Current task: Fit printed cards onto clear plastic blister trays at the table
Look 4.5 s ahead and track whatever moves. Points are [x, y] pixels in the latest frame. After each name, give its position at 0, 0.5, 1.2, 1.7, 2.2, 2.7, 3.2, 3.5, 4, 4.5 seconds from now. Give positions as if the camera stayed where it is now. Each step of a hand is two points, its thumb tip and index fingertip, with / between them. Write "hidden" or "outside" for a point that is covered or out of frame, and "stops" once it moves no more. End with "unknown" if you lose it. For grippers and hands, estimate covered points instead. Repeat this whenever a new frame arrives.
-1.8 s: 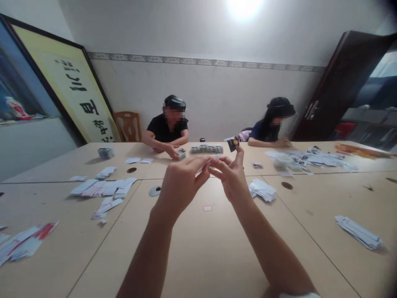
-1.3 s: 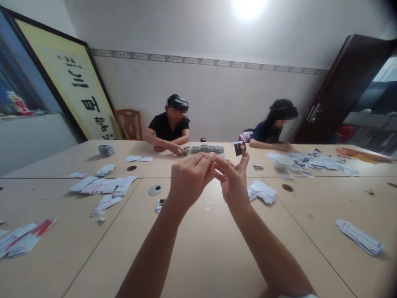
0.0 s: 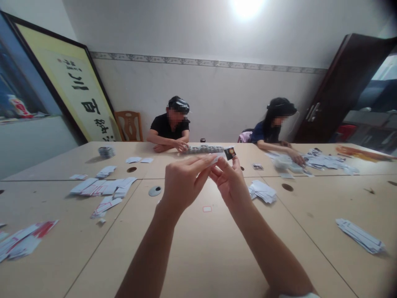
clear plastic blister tray: [216, 159] [209, 166] [210, 173] [206, 173] [214, 164] [220, 165] [226, 170] [226, 174] [226, 178] [228, 178]
black printed sticker card: [230, 153] [229, 142] [229, 140] [259, 149] [227, 163] [229, 163] [232, 164] [230, 169] [232, 172] [233, 172]
left hand: [214, 165]/[219, 157] [205, 153]/[208, 151] [212, 163]/[217, 158] [203, 167]/[209, 162] [218, 162]/[210, 152] [222, 166]/[214, 156] [219, 162]/[217, 160] [223, 171]/[218, 163] [221, 171]/[218, 166] [220, 170]/[218, 166]
right hand: [218, 157]/[232, 149] [218, 159]/[228, 139] [217, 173]/[227, 139] [246, 149]/[252, 150] [218, 162]/[225, 166] [222, 162]/[227, 168] [227, 163]/[228, 165] [225, 168]/[224, 171] [228, 171]/[228, 175] [227, 173]/[229, 175]

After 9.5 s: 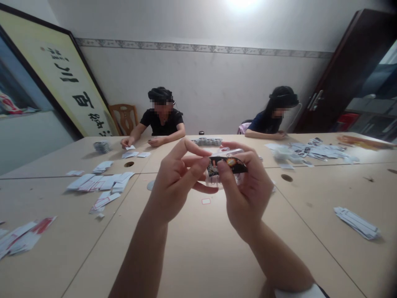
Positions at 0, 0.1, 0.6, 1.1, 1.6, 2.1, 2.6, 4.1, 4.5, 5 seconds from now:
clear plastic blister tray: [222, 171] [222, 170] [222, 170] [222, 170] [221, 168] [212, 160] [209, 153] [215, 163] stops
black printed sticker card: [227, 165] [227, 166] [227, 165] [227, 165] [223, 162] [214, 155] [209, 152] [215, 156] stops
left hand: [213, 159]/[205, 160] [211, 157]/[205, 160] [212, 164]/[207, 160] [214, 163]/[206, 160] [214, 160]/[204, 160] [208, 152]/[200, 155] stops
right hand: [221, 163]/[224, 168] [221, 164]/[224, 168] [221, 164]/[223, 169] [222, 163]/[224, 168] [218, 160]/[221, 165] [215, 157]/[213, 158] [218, 151]/[212, 155] [231, 149]/[231, 156] stops

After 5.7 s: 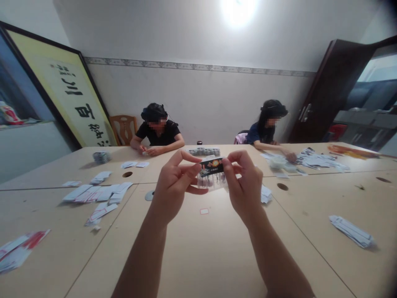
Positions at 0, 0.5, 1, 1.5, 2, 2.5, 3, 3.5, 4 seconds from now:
clear plastic blister tray: [212, 174] [214, 175] [213, 175] [213, 177] [214, 178] [211, 172] [200, 174] [168, 181] [167, 186]
black printed sticker card: [212, 166] [214, 168] [213, 167] [213, 168] [214, 170] [210, 164] [200, 167] [169, 178] [167, 183]
left hand: [208, 163]/[197, 165] [210, 164]/[199, 166] [209, 164]/[199, 166] [204, 164]/[195, 166] [213, 175]/[198, 167] [205, 173]/[196, 163] [197, 170]/[192, 160] [165, 172]/[161, 172] unknown
right hand: [226, 161]/[226, 165] [226, 162]/[228, 165] [226, 163]/[227, 167] [228, 156]/[228, 158] [226, 157]/[228, 164] [224, 168]/[221, 155] [204, 199]/[201, 154] [217, 169]/[219, 148] [194, 184]/[195, 168]

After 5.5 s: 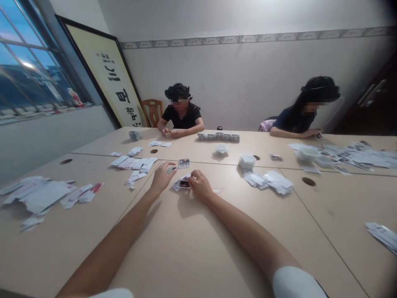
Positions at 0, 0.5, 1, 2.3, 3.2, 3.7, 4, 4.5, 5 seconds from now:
black printed sticker card: [184, 184] [198, 184] [212, 174] [216, 189] stops
white sticker backing paper: [185, 185] [199, 185] [214, 174] [216, 193] [215, 194] [214, 191] [216, 186] [218, 185] [220, 183]
left hand: [178, 167]/[176, 164] [194, 179]/[196, 180] [207, 173]/[208, 172] [215, 181]/[215, 181] [216, 183]/[215, 182] [216, 184]/[214, 183] [216, 185]/[215, 183] [218, 186]/[215, 185] [218, 187]/[216, 186]
right hand: [188, 182]/[187, 182] [205, 187]/[202, 188] [225, 177]/[226, 174] [217, 182]/[218, 182] [218, 179]/[218, 183] [219, 179]/[218, 182] [219, 179]/[218, 182] [221, 178]/[219, 180] [222, 177]/[221, 178]

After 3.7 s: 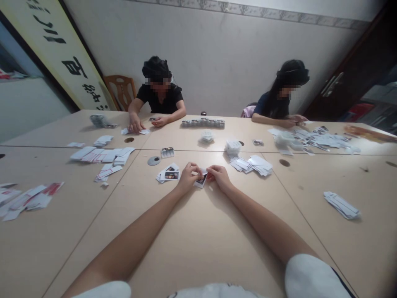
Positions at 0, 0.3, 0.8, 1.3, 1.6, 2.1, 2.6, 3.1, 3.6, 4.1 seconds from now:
white sticker backing paper: [202, 180] [204, 174] [206, 173] [207, 172] [208, 171] [211, 170] [214, 168] [215, 166] [218, 163] [224, 157]
right hand: [206, 167]/[205, 171] [206, 167]/[205, 170] [208, 166]/[206, 169] [209, 165]/[208, 167] [211, 163]/[210, 165] [218, 160]/[215, 161] [223, 159]/[221, 160] [224, 159]/[222, 161] [227, 158]/[224, 161] [234, 155]/[231, 156]

